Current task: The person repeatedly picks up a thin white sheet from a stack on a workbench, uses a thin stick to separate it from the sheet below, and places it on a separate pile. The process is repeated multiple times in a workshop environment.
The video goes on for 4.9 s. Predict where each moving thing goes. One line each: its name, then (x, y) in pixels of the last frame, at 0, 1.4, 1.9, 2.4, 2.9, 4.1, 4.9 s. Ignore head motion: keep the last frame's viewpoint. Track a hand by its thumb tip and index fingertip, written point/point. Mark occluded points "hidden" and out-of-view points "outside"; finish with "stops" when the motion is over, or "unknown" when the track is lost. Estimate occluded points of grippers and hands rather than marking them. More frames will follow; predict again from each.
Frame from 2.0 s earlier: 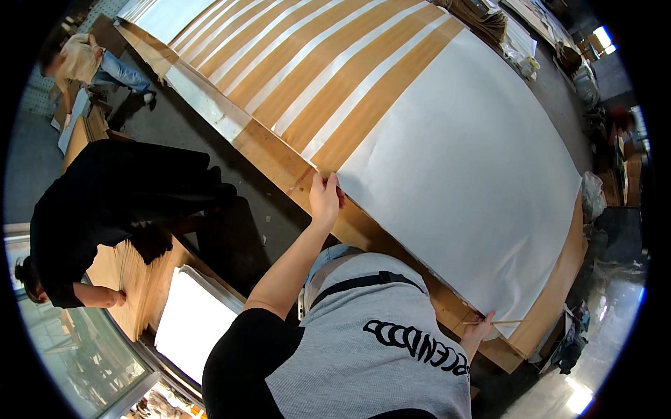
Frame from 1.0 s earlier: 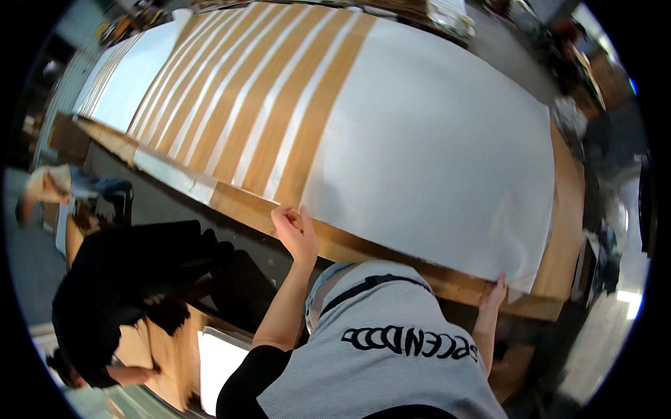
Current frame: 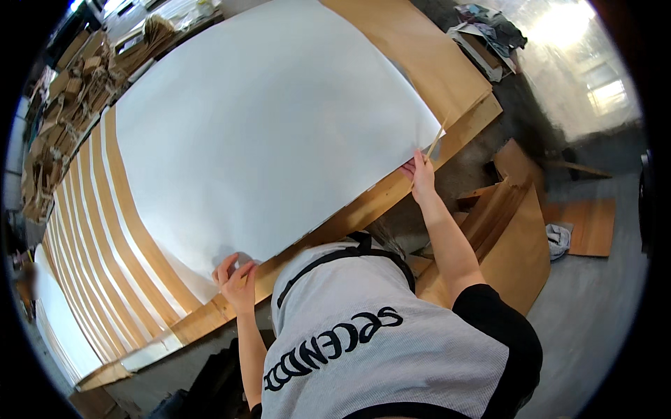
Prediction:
thin wooden stick: (432, 147) hidden (453, 139) (494, 183) (514, 241) (532, 247) (535, 236)
large white sheet with brown backing: (267, 131) (408, 205) stops
translucent grey plastic piece: hidden (457, 177) (430, 170) (439, 154) hidden hidden hidden
left hand: (253, 268)/(250, 265) (262, 263)/(259, 257) (413, 218)/(411, 211) (451, 185)/(449, 184) (493, 148)/(491, 148) (527, 177)/(524, 178) (529, 206)/(527, 205)
right hand: (417, 150)/(408, 153) (487, 207)/(483, 207) (447, 156)/(442, 152) (489, 194)/(480, 195) (512, 246)/(506, 249) (531, 246)/(526, 248) (532, 234)/(532, 237)

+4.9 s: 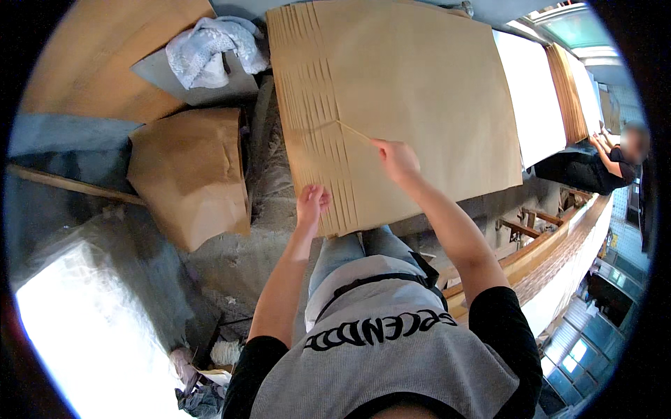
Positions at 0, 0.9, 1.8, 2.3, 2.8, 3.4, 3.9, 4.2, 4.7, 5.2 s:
thin wooden stick: (356, 133) (402, 141) (497, 173) (475, 171) (474, 172) (474, 172) (490, 177) (524, 171) (515, 156) (526, 151)
bunch of brown paper sheets: (419, 110) (427, 125) (414, 106) (405, 109) (393, 116) (404, 123) (448, 120) (441, 117) (452, 117) (445, 112)
left hand: (320, 187)/(321, 189) (342, 195)/(340, 194) (383, 199)/(387, 207) (375, 213)/(368, 208) (387, 194)/(388, 200) (378, 204)/(379, 210) (372, 214)/(371, 219) (358, 217)/(358, 224) (372, 222)/(369, 228) (373, 223)/(370, 228)
right hand: (385, 152)/(375, 141) (427, 169)/(423, 161) (486, 185)/(487, 197) (475, 178)/(473, 185) (480, 170)/(481, 176) (475, 184)/(475, 192) (490, 197)/(488, 205) (518, 181)/(516, 183) (518, 171)/(519, 172) (526, 167)/(527, 167)

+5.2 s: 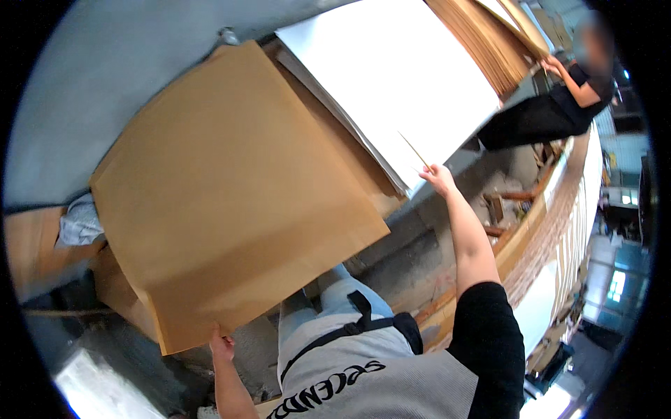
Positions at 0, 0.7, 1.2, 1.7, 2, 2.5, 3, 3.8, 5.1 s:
thin wooden stick: (415, 152) (190, 209) (193, 330) (330, 222) (369, 213) hidden hidden (425, 206) (356, 227)
bunch of brown paper sheets: (231, 194) (186, 223) (213, 328) (289, 283) (295, 276) (298, 281) hidden hidden (174, 340)
large white sheet: (390, 84) (297, 174) (206, 220) (215, 209) (220, 205) (227, 206) (247, 211) (242, 214) (247, 215)
left hand: (214, 324)/(219, 325) (235, 305)/(242, 308) (238, 304)/(243, 303) (241, 308)/(248, 310) (238, 310)/(244, 313) (234, 322)/(241, 322) (221, 323)/(229, 320) (218, 326)/(228, 320) (197, 353)/(206, 350)
right hand: (422, 175)/(428, 172) (209, 246)/(212, 240) (210, 331)/(212, 323) (325, 240)/(326, 246) (345, 212)/(345, 218) (373, 206)/(372, 212) (398, 206)/(396, 213) (405, 221)/(404, 226) (346, 251)/(349, 264)

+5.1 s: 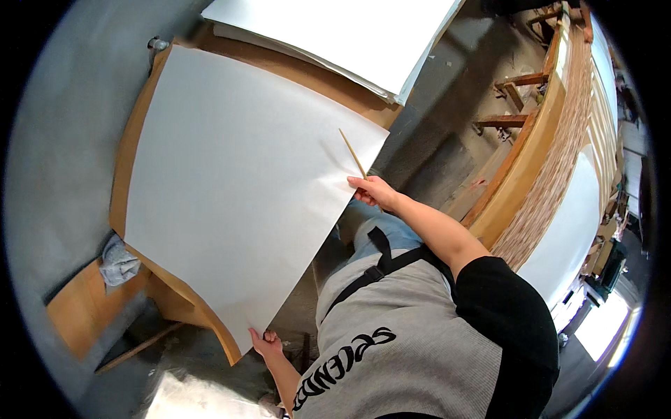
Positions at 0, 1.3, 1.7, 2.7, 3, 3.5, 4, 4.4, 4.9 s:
thin wooden stick: (353, 154) hidden hidden (456, 309) (452, 307) (454, 312) (459, 314) (453, 315) (455, 309)
bunch of brown paper sheets: (215, 325) hidden hidden (591, 199) (592, 197) (591, 194) (589, 189) stops
large white sheet: (246, 183) hidden (600, 331) (544, 259) (545, 259) (549, 245) stops

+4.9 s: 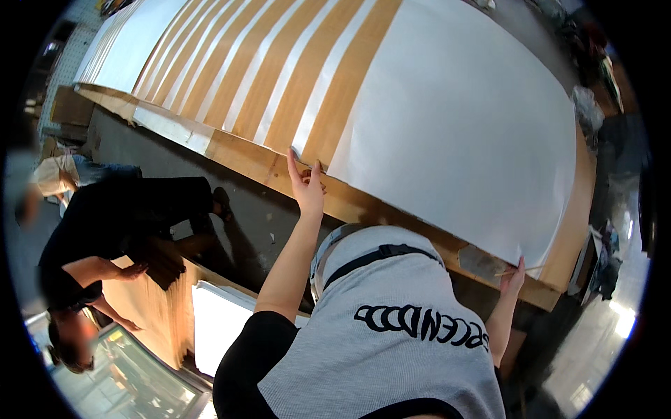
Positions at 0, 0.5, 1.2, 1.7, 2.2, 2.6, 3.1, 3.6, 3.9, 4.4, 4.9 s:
thin wooden stick: (520, 270) (519, 271) (522, 264) (522, 271) (517, 270) (495, 308) (443, 373) (455, 398) (461, 397) (448, 403) (449, 405)
bunch of brown paper sheets: (351, 79) (360, 69) (379, 50) (388, 42) (394, 38) hidden hidden hidden hidden hidden hidden
large white sheet: (461, 131) (454, 146) (489, 154) (506, 149) (529, 166) (529, 166) (529, 166) hidden hidden hidden hidden
left hand: (319, 165)/(291, 152) (338, 163)/(332, 144) (373, 191)/(381, 161) (371, 191)/(371, 159) (362, 179)/(367, 149) (479, 207)/(488, 195) (504, 321)/(503, 322) (508, 356)/(506, 357) (516, 351)/(514, 350) (491, 374)/(486, 377) (492, 368)/(486, 372)
right hand: (524, 257)/(521, 251) (520, 259)/(517, 254) (516, 254)/(512, 249) (510, 265)/(502, 265) (506, 284)/(498, 280) (482, 320)/(478, 315) (434, 374)/(432, 371) (449, 398)/(449, 398) (456, 396)/(457, 396) (450, 401)/(449, 400) (449, 404)/(448, 401)

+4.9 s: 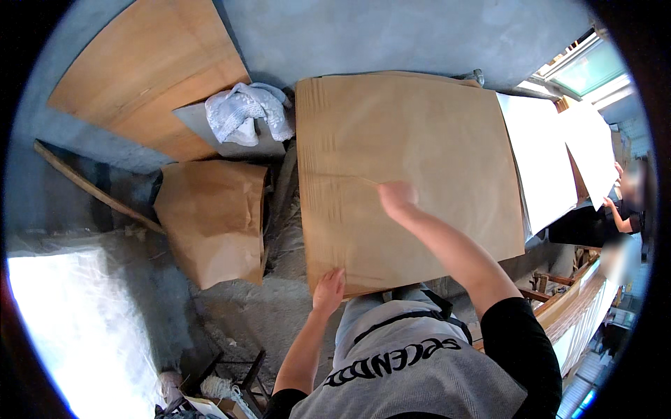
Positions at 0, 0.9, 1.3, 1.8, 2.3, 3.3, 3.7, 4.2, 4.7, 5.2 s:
thin wooden stick: (367, 180) (363, 201) (367, 214) (386, 224) (385, 198) (387, 213) (367, 202) (358, 220) (447, 244) (475, 267)
bunch of brown paper sheets: (419, 178) (419, 178) (419, 178) (429, 177) (428, 180) (426, 181) (422, 183) (420, 196) (434, 205) (446, 203)
left hand: (341, 284)/(343, 271) (342, 291)/(347, 283) (343, 259)/(336, 251) (347, 256)/(342, 259) (343, 255)/(342, 256) (344, 257)/(343, 258) (335, 256)/(335, 253) (328, 248)/(325, 244) (358, 295)/(362, 281) (386, 264)/(389, 265)
right hand: (385, 191)/(380, 190) (383, 213)/(376, 208) (393, 228)/(385, 219) (409, 240)/(402, 233) (407, 220)/(399, 208) (405, 230)/(399, 220) (392, 220)/(383, 209) (385, 233)/(375, 225) (450, 272)/(445, 270) (476, 262)/(471, 275)

